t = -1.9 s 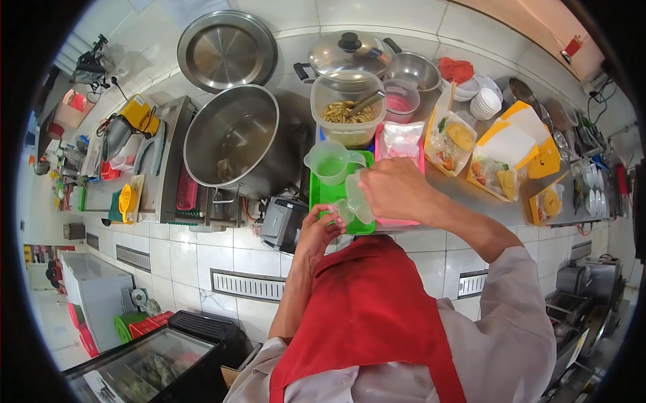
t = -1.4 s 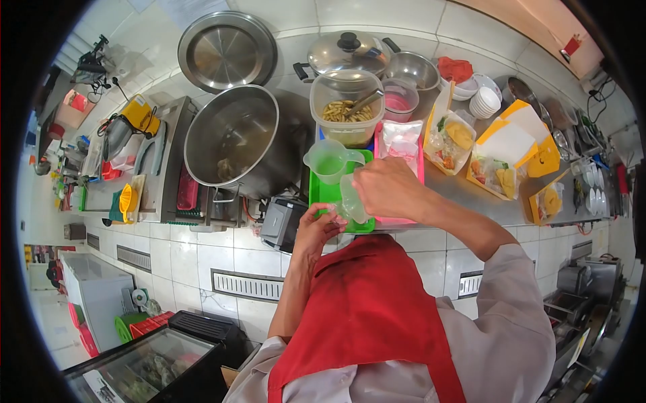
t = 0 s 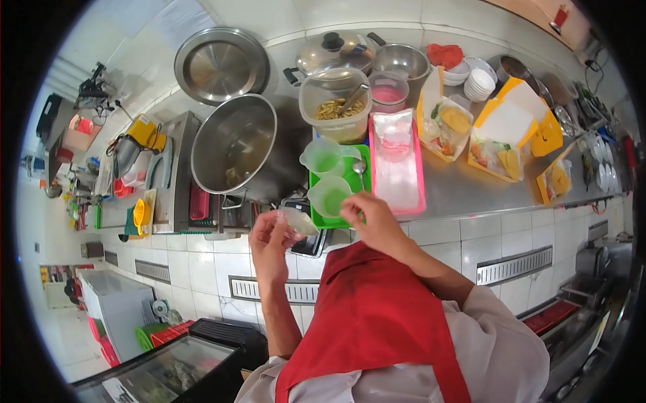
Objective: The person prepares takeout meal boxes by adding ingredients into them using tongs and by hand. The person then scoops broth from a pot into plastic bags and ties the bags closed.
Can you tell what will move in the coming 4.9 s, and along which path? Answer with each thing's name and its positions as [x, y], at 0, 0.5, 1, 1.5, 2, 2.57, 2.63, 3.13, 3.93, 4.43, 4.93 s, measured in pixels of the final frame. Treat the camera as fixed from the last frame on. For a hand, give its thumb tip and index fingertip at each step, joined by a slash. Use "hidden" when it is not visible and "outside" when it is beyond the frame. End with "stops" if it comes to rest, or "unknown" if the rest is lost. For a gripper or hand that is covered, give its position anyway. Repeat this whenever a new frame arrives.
small clear bag of broth: [300, 223] [413, 214] [416, 176] [404, 163] [409, 160] [435, 153] [443, 154] [453, 179] [427, 189] [426, 184] [427, 175]
left hand: [283, 218]/[286, 215] [404, 202]/[406, 201] [402, 173]/[400, 174] [412, 162]/[400, 153] [408, 171]/[407, 166] [436, 172]/[433, 169] [439, 172]/[434, 169] [455, 188]/[450, 185] [425, 190]/[419, 183] [425, 183]/[415, 179] [429, 183]/[420, 183]
right hand: [346, 209]/[350, 206] [421, 210]/[424, 212] [424, 169]/[426, 168] [411, 162]/[408, 157] [413, 151]/[414, 151] [446, 138]/[440, 139] [460, 145]/[446, 137] [458, 182]/[442, 178] [423, 177]/[423, 177] [420, 181]/[422, 181] [417, 177]/[415, 174]

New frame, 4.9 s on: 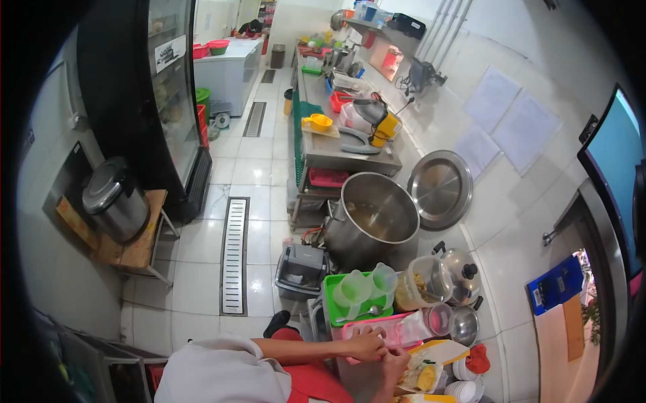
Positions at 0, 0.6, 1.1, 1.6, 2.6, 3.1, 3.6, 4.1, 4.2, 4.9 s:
small clear bag of broth: [387, 355] [387, 353] [383, 352] [383, 353] [381, 349] [385, 349] [379, 346] [370, 348] stops
left hand: [383, 355]/[379, 350] [382, 348]/[380, 349] [382, 346]/[377, 347] [383, 350]/[377, 351] [380, 347]/[376, 341] [382, 350]/[391, 333] [377, 341]/[377, 328] [377, 343]/[371, 330] stops

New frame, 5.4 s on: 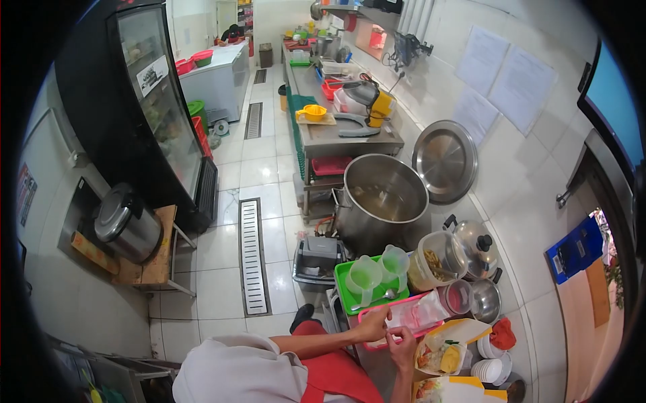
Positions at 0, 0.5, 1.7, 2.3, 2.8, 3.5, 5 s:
small clear bag of broth: [388, 335] [390, 333] [386, 340] [400, 353] [421, 379] [454, 395] [445, 388]
left hand: [386, 330]/[388, 317] [388, 328]/[387, 320] [398, 339]/[400, 339] [430, 357]/[430, 358] [450, 383]/[455, 387] [485, 394]/[486, 396] [423, 320]/[432, 316]
right hand: [389, 334]/[391, 334] [392, 331]/[395, 330] [405, 340]/[413, 334] [423, 360]/[428, 358] [440, 382]/[447, 381] [472, 401]/[480, 395] [436, 324]/[442, 319]

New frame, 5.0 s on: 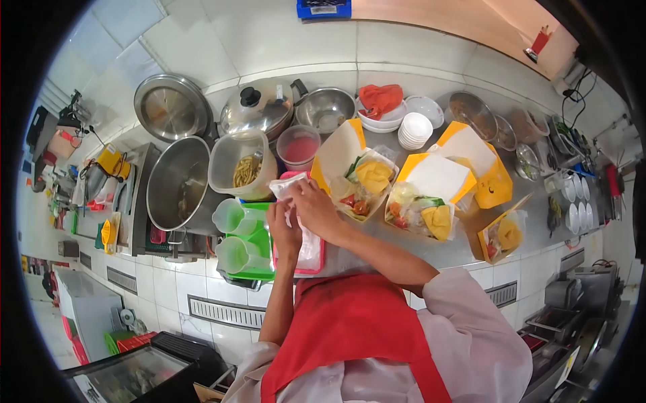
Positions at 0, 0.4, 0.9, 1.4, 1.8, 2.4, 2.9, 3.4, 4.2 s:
empty clear plastic bag: hidden hidden [298, 216] [315, 225] [327, 248] [329, 257] [344, 247] [336, 255] [334, 258]
left hand: [292, 213]/[290, 203] [293, 215]/[292, 208] [307, 215]/[295, 203] [325, 238]/[303, 209] [332, 252]/[324, 232] [314, 242]/[319, 247] [298, 237]/[305, 246] [319, 241]/[318, 247] [320, 253]/[322, 256]
right hand: [298, 203]/[294, 195] [298, 209]/[294, 200] [300, 196]/[300, 193] [318, 218]/[329, 214] [323, 235]/[344, 233] [337, 250]/[351, 244] [370, 232]/[369, 233] [346, 251]/[351, 237] [344, 241]/[337, 241]

